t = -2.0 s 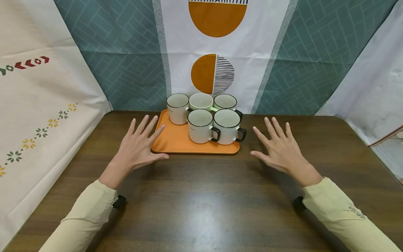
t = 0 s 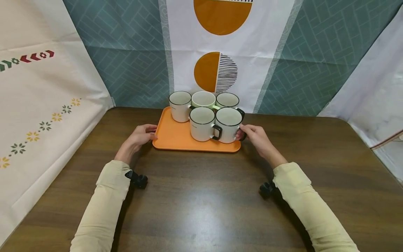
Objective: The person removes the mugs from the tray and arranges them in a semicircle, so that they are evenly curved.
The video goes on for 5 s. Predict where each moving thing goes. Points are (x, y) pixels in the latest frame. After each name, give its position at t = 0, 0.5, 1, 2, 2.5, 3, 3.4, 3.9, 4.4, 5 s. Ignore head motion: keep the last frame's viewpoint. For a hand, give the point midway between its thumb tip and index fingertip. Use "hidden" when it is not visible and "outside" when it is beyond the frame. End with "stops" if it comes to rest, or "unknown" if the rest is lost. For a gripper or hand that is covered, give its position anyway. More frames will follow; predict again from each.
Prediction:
white mug with black handle: (228, 125) (228, 125) (228, 125) (233, 123) (245, 109) (258, 93) (268, 92) (265, 104) (260, 109) (258, 110)
right hand: (237, 130) (238, 131) (240, 131) (249, 128) (265, 115) (279, 98) (285, 97) (279, 108) (272, 114) (268, 115)

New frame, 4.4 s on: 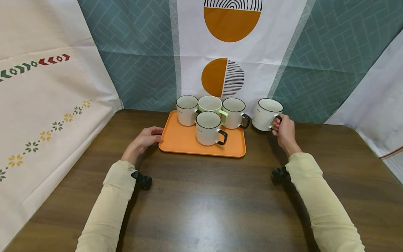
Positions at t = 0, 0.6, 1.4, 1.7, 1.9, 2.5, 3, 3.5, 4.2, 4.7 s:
right hand: (279, 119) (275, 120) (284, 117) (284, 115) (276, 116) (239, 127) (219, 132) (214, 134) (222, 134) (226, 136)

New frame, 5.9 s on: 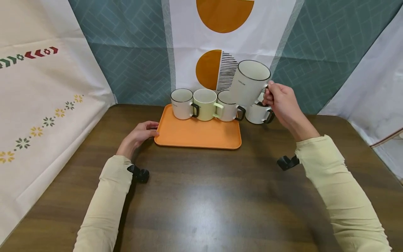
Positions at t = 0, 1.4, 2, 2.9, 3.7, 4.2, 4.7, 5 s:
white mug with black handle: (250, 83) (291, 106) (285, 115) (284, 116) stops
right hand: (266, 88) (302, 108) (294, 120) (287, 122) (304, 113) (280, 100) (250, 107) (245, 109)

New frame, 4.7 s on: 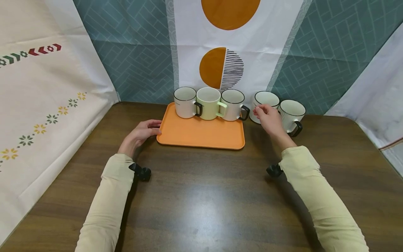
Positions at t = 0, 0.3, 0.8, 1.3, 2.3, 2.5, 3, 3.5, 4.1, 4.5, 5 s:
white mug with black handle: (232, 105) (232, 105) (232, 105) (232, 105) (233, 104) (235, 102) (240, 93) (267, 83) (324, 91) (332, 102) (328, 117)
right hand: (255, 107) (249, 108) (238, 108) (239, 108) (241, 108) (243, 106) (250, 97) (280, 89) (341, 98) (349, 109) (341, 122)

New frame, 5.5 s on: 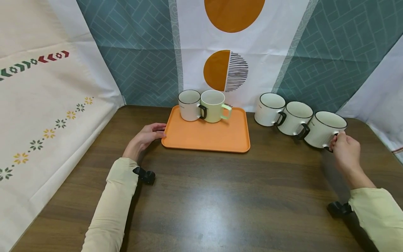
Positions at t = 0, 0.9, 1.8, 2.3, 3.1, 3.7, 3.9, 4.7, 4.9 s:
white mug with black handle: (325, 130) (320, 130) (317, 130) (316, 132) stops
right hand: (337, 136) (320, 142) (313, 142) (310, 141) (316, 146) (311, 125) (292, 121) (240, 107) (234, 103)

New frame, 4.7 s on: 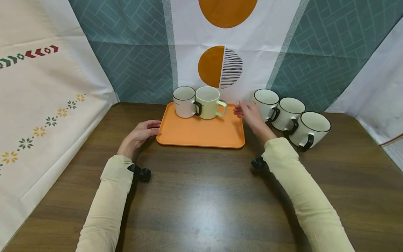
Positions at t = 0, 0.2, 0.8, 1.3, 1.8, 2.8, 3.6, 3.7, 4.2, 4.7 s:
light green mug: (208, 103) (208, 103) (208, 102) (209, 104) (214, 109) (232, 113) (301, 118) (310, 120) (341, 132) (344, 145)
right hand: (235, 104) (229, 100) (217, 103) (219, 106) (226, 110) (250, 112) (334, 116) (344, 119) (377, 135) (376, 152)

